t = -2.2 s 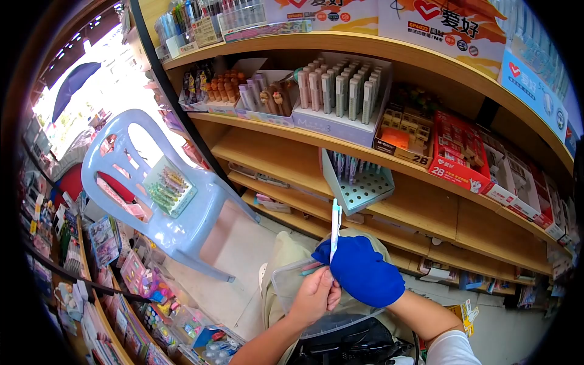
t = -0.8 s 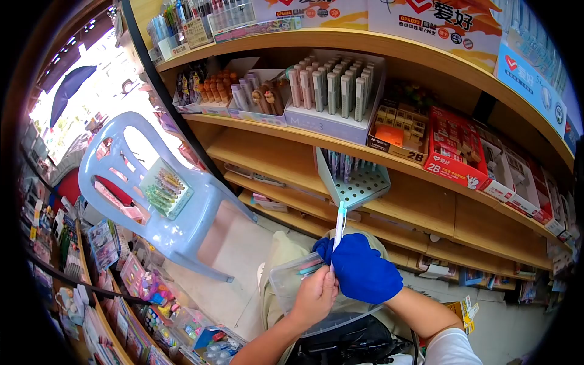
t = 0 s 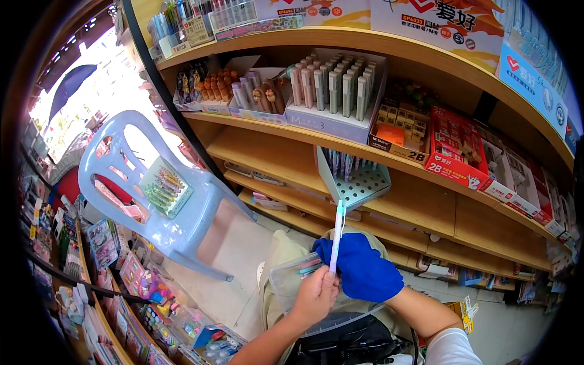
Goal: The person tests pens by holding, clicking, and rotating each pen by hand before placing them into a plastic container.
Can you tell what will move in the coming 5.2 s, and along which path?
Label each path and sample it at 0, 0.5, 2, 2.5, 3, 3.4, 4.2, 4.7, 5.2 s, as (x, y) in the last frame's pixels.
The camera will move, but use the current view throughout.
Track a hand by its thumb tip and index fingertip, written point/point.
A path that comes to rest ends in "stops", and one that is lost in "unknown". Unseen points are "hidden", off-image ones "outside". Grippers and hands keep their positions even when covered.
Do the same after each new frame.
right hand: (336, 272)/(326, 256) (338, 270)/(328, 256) (332, 256)/(328, 248) (332, 260)/(326, 252) (333, 265)/(327, 253) (333, 260)/(329, 246) (331, 261)/(327, 251) (332, 265)/(325, 254) (327, 254)/(324, 255)

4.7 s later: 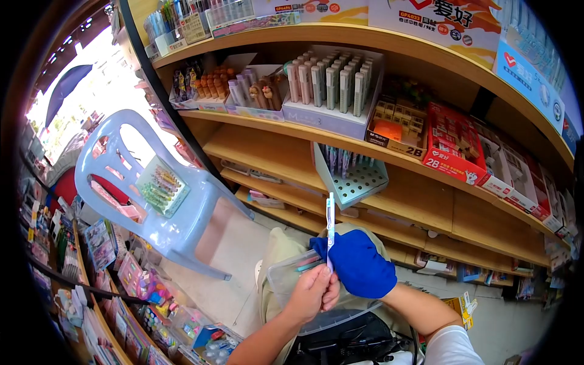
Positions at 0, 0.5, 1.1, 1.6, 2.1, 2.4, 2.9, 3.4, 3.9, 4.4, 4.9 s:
lilac pen with teal top: (330, 234) (335, 233) (336, 228) (330, 234) (316, 227) (305, 226) (273, 203) (247, 164) (270, 195) (309, 204) (329, 215)
blue cloth: (358, 263) (359, 258) (357, 262) (362, 255) (362, 260) (362, 260) (354, 239) (355, 201) (340, 223) (348, 244) (355, 249)
left hand: (328, 267)/(333, 282) (322, 266)/(333, 280) (332, 268)/(340, 272) (322, 269)/(328, 281) (320, 265)/(328, 274) (306, 264)/(314, 275) (281, 257)/(290, 268) (268, 227)/(286, 239) (283, 237)/(293, 246) (312, 246)/(322, 255) (326, 254)/(325, 260)
right hand: (331, 261)/(324, 250) (326, 250)/(323, 251) (324, 256)/(328, 260) (339, 249)/(331, 242) (336, 264)/(332, 255) (331, 264)/(330, 256) (351, 219)/(340, 219) (361, 180)/(348, 174) (326, 222)/(314, 215) (317, 256)/(313, 247) (332, 249)/(334, 244)

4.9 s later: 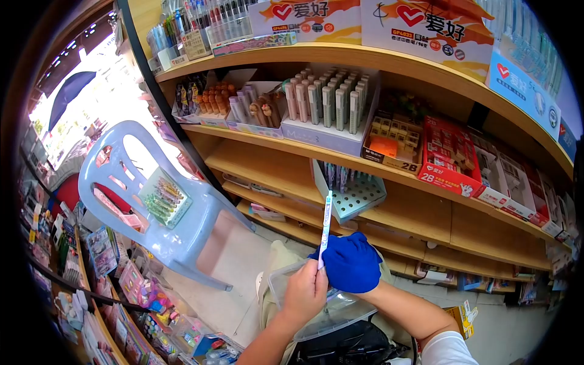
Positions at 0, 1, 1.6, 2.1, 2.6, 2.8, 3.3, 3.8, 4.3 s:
lilac pen with teal top: (326, 230) (323, 234) (299, 249) (278, 252) (291, 254) (296, 255) (300, 261) (294, 257) (316, 268)
blue cloth: (351, 262) (346, 264) (343, 268) (344, 269) (344, 272) (345, 270) (346, 260) (344, 275) (347, 265)
left hand: (323, 267)/(322, 272) (317, 273)/(324, 281) (306, 249)/(307, 253) (271, 244)/(280, 250) (295, 249)/(300, 257) (302, 251)/(306, 258) (302, 257)/(309, 262) (300, 252)/(303, 260) (323, 260)/(321, 270)
right hand: (329, 262)/(330, 257) (319, 271)/(318, 265) (317, 268)/(325, 268) (319, 270)/(324, 269) (325, 271)/(329, 268) (322, 271)/(327, 268) (320, 266)/(326, 266) (321, 268)/(325, 269) (320, 270)/(322, 266)

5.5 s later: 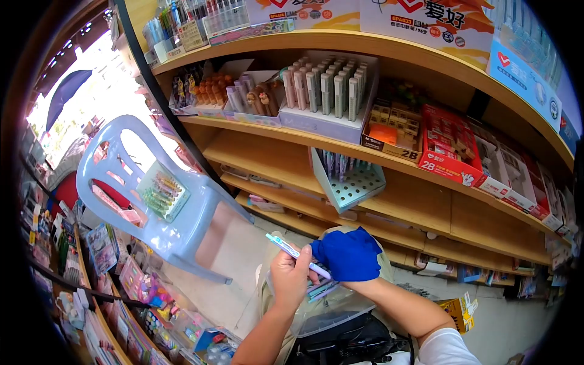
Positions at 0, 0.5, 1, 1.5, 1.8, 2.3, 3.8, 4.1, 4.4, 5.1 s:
lilac pen with teal top: (298, 256) (304, 258) (313, 269) (289, 260) (276, 251) (284, 250) (274, 244) (290, 243) (322, 256) (330, 267)
blue cloth: (348, 255) (350, 260) (366, 255) (355, 259) (331, 256) (330, 244) (331, 249) (333, 239) (335, 232) (340, 239)
left hand: (307, 246)/(306, 259) (318, 254)/(317, 264) (318, 265)/(323, 265) (289, 253)/(293, 258) (284, 246)/(288, 252) (300, 250)/(303, 249) (273, 245)/(285, 247) (284, 245)/(303, 243) (315, 261)/(329, 266) (334, 285)/(340, 282)
right hand: (322, 257)/(321, 250) (319, 268)/(319, 267) (338, 261)/(338, 268) (323, 266)/(319, 270) (300, 262)/(302, 262) (309, 258)/(308, 255) (307, 251)/(311, 250) (317, 230)/(311, 233) (327, 220)/(319, 226) (326, 243)/(325, 229)

